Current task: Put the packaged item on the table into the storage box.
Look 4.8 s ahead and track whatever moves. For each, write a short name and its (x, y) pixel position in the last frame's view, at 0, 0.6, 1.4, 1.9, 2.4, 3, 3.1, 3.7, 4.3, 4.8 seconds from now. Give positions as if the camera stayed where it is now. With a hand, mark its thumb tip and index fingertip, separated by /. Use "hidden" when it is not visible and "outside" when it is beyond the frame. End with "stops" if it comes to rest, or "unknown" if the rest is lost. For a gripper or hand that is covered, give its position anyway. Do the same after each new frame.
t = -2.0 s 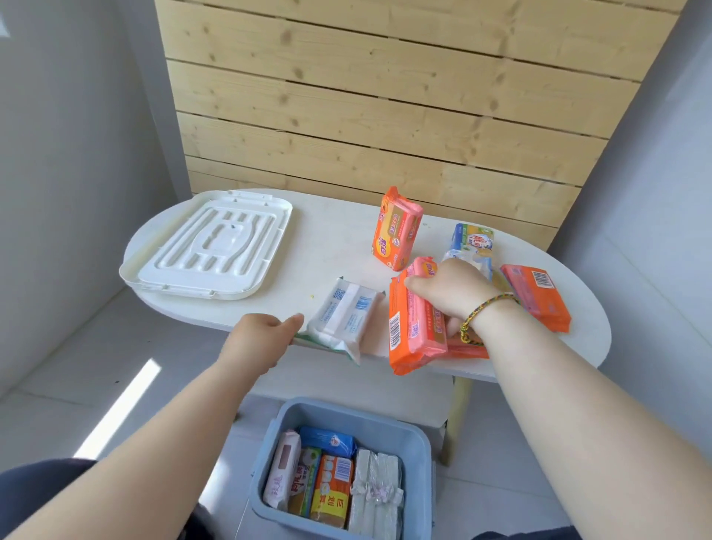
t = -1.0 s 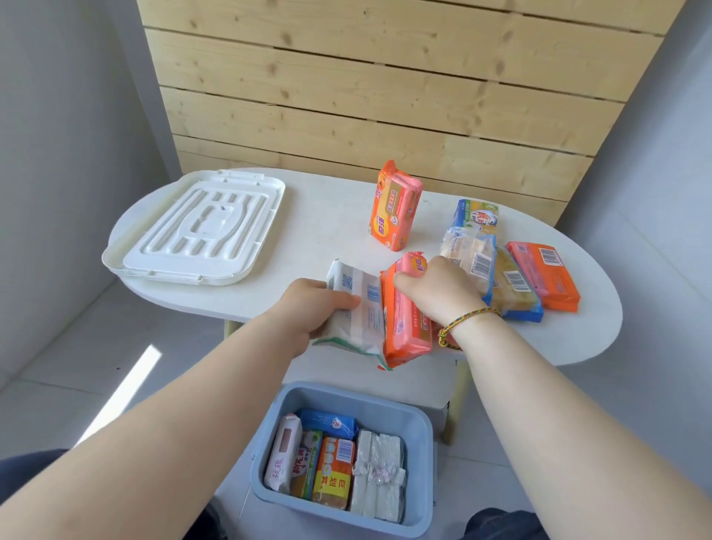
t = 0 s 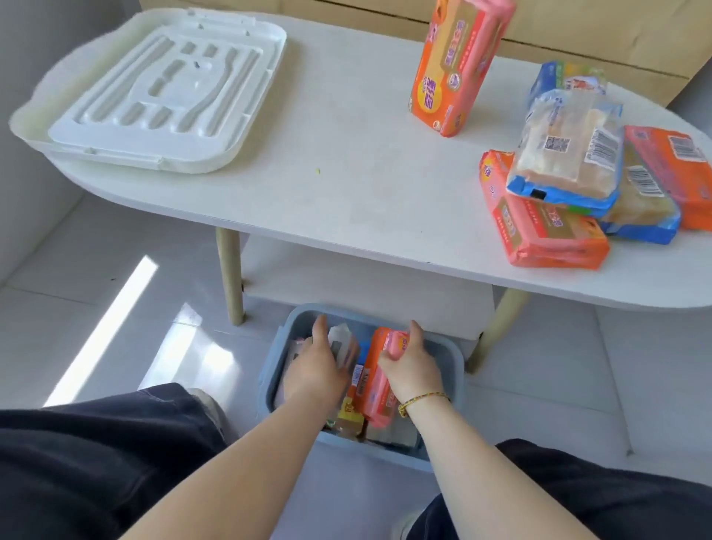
white and green soap pack: (340, 354) (326, 365) (314, 377) hidden hidden hidden hidden hidden (315, 380) (315, 380)
orange and pink soap pack: (380, 375) (344, 390) (335, 386) (344, 389) stops
orange and pink soap pack: (538, 218) (538, 218) (538, 218) (538, 218) (538, 218) (538, 218) (556, 204) (511, 179) (443, 224) (306, 332)
white soap in clear and blue wrapper: (568, 150) (568, 150) (568, 150) (568, 150) (536, 153) (585, 131) (641, 126) (647, 185) (584, 260) (408, 374)
left hand: (352, 348)/(317, 309) (330, 363)/(319, 326) (316, 357)/(301, 325) (379, 339)/(388, 317) (524, 252)/(526, 187) (545, 235)/(507, 180) (592, 234)/(537, 142) (530, 213)/(484, 160) (525, 234)/(436, 152) (323, 328)/(301, 313)
right hand: (385, 349)/(414, 317) (343, 364)/(358, 349) (327, 382)/(347, 338) (370, 372)/(376, 358) (551, 120)/(637, 66) (626, 89)/(659, 72) (702, 87)/outside outside (692, 270)/(627, 186) (403, 375)/(406, 343)

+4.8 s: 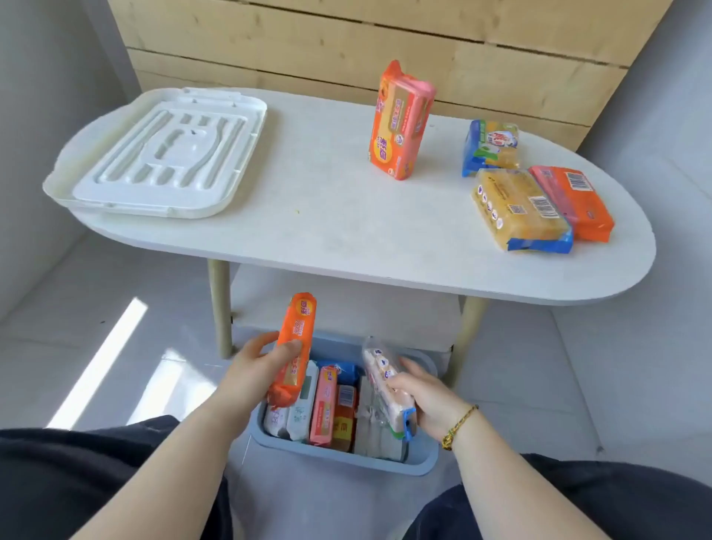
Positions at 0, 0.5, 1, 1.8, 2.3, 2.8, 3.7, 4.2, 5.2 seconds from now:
orange and pink soap pack: (293, 349) (293, 370) (321, 375) (364, 418) (360, 415) (378, 412) stops
white soap in clear and blue wrapper: (388, 387) (342, 402) (345, 396) stops
yellow soap in blue wrapper: (522, 209) (522, 209) (522, 209) (522, 209) (522, 209) (522, 209) (539, 217) (502, 221) (414, 398)
orange and pink soap pack: (572, 202) (572, 202) (572, 202) (572, 202) (572, 202) (572, 202) (553, 197) (537, 206) (431, 405)
left hand: (307, 341)/(288, 332) (297, 359)/(298, 358) (326, 366)/(327, 361) (312, 388)/(280, 366) (309, 397)/(281, 366) (367, 349)/(361, 331) (565, 192)/(500, 157) (511, 211)/(469, 173) (411, 388)/(406, 355)
right hand: (380, 382)/(382, 356) (330, 406)/(344, 383) (352, 373)/(361, 371) (360, 402)/(363, 394) (354, 398)/(363, 384) (389, 355)/(386, 340) (547, 200)/(580, 182) (536, 213)/(580, 187) (429, 415)/(423, 360)

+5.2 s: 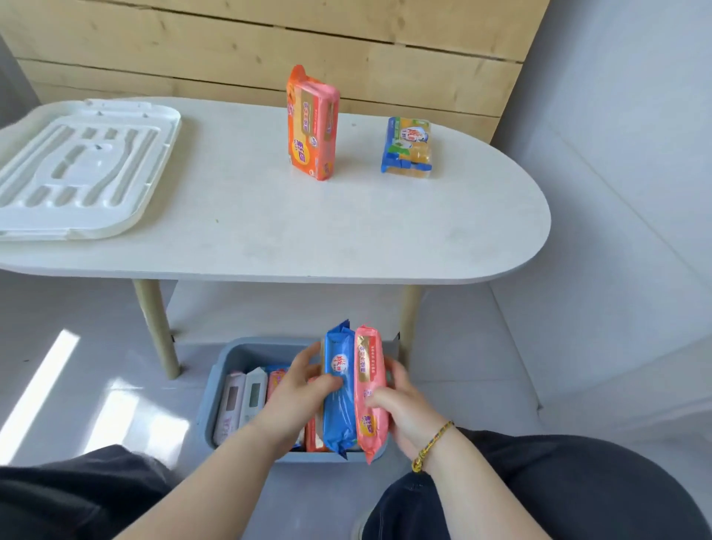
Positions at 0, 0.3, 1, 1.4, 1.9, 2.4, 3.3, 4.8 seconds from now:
orange and pink soap pack: (313, 434) (313, 434) (313, 394) (311, 410) stops
yellow soap in blue wrapper: (338, 387) (342, 388) (341, 406) stops
orange and pink soap pack: (370, 392) (365, 388) (363, 383) (356, 381) (366, 400) stops
orange and pink soap pack: (313, 124) (313, 124) (313, 124) (313, 124) (313, 124) (313, 124) (313, 124) (269, 348)
left hand: (345, 378)/(340, 348) (343, 374)/(336, 359) (322, 401)/(339, 384) (305, 396)/(318, 360) (300, 401)/(315, 361) (299, 385)/(314, 354) (245, 217)/(252, 193) (224, 393)/(206, 365)
right hand: (361, 401)/(357, 351) (339, 365)/(344, 362) (328, 386)/(366, 364) (323, 392)/(357, 369) (323, 393)/(327, 357) (326, 379)/(327, 351) (306, 152)/(348, 112) (288, 349)/(283, 333)

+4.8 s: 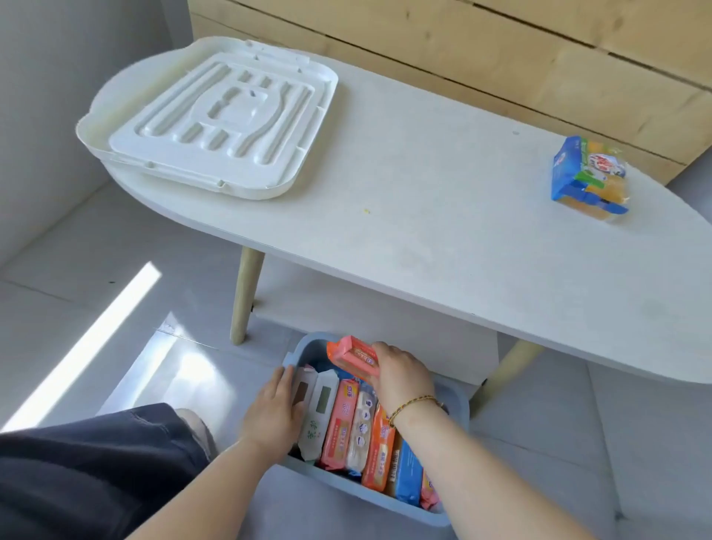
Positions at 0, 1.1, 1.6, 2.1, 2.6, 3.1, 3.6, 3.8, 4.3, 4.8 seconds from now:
yellow soap in blue wrapper: (591, 178) (591, 178) (591, 178) (591, 178) (580, 177) (569, 178) (543, 254) (501, 332) (415, 404) (406, 398)
left hand: (299, 392)/(286, 353) (300, 401)/(286, 353) (302, 391)/(287, 348) (423, 321)/(437, 305) (503, 256)/(460, 208) (460, 265)/(424, 258) (549, 209)/(486, 179) (530, 313)/(534, 318) (428, 432)/(434, 381) (345, 405)/(318, 367)
right hand: (379, 368)/(375, 346) (341, 384)/(344, 372) (364, 386)/(358, 351) (534, 328)/(507, 310) (593, 159)/(623, 180) (567, 178)/(616, 169) (573, 313)/(610, 188) (538, 433)/(556, 280) (424, 429)/(426, 387) (418, 461)/(421, 420)

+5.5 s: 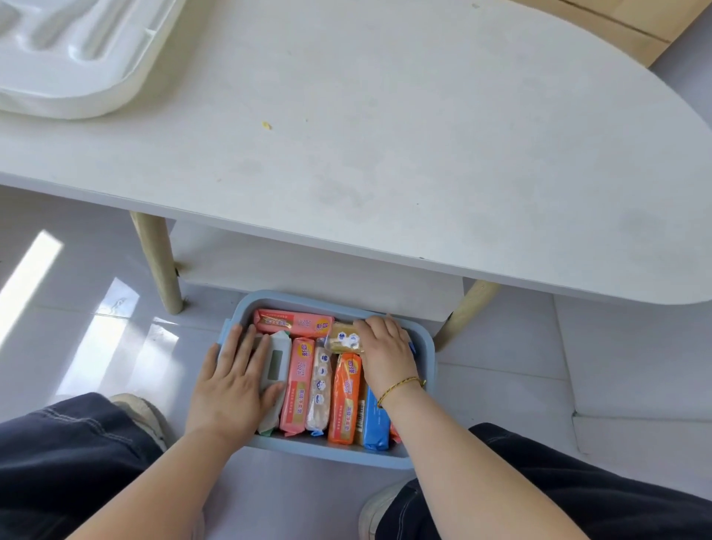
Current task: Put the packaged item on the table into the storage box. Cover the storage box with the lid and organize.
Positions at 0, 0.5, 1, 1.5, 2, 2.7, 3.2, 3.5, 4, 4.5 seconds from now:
yellow soap in blue wrapper: (350, 337) (345, 338) (380, 343) (374, 339) (378, 345) (366, 336) stops
white plastic box lid: (72, 42) (72, 42) (72, 42) (72, 42) (72, 42) (72, 42) (72, 42) (72, 42) (77, 1) outside
left hand: (284, 363)/(255, 360) (287, 363)/(253, 365) (369, 343)/(386, 304) (365, 347)/(376, 311) (362, 341)/(384, 306) (377, 379)/(349, 353) (348, 367)/(352, 323) (174, 273)/(197, 293) outside outside
right hand: (362, 393)/(353, 355) (365, 345)/(348, 307) (397, 383)/(400, 350) (395, 382)/(389, 351) (396, 406)/(402, 346) (362, 380)/(382, 328) (366, 372)/(359, 319) (256, 360)/(229, 360) (54, 88)/(51, 68) outside

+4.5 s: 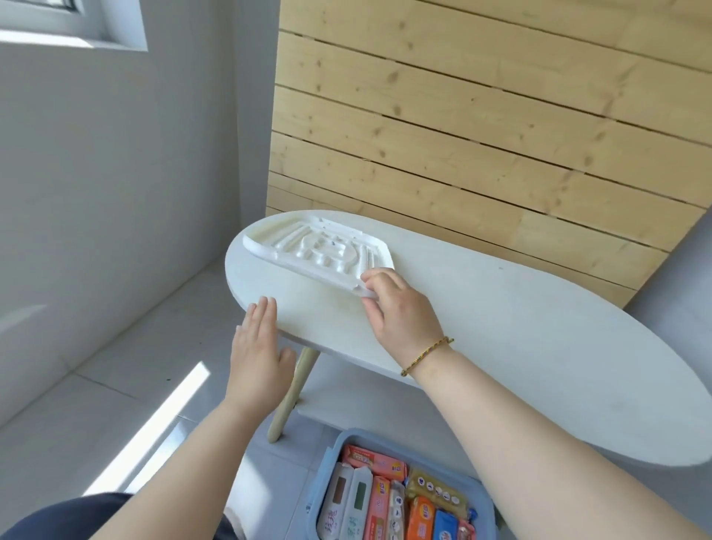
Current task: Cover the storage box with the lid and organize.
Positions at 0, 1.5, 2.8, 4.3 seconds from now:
white plastic box lid: (320, 252) (391, 510) (392, 524) (401, 514)
left hand: (282, 335)/(264, 286) (321, 470)/(311, 478) (340, 482)/(333, 480) (330, 467)/(334, 468)
right hand: (364, 296)/(365, 297) outside outside (496, 526)/(498, 504)

